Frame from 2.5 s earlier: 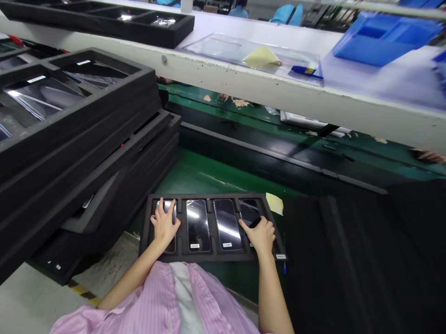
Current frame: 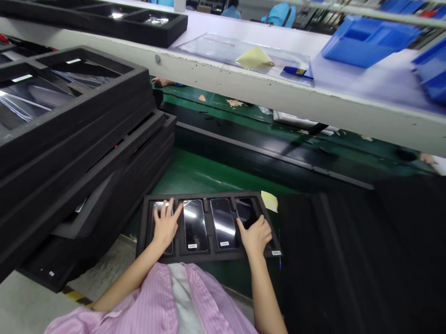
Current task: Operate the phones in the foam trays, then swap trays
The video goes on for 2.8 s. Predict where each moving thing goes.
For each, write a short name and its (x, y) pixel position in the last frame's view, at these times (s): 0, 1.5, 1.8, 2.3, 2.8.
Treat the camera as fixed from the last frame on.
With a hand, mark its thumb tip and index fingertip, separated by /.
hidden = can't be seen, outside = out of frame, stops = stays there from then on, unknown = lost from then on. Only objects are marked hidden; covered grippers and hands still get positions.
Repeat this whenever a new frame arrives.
left hand: (171, 220)/(181, 206) (192, 223)/(206, 220) (195, 224)/(206, 219) stops
right hand: (238, 219)/(259, 216) (215, 222)/(231, 216) stops

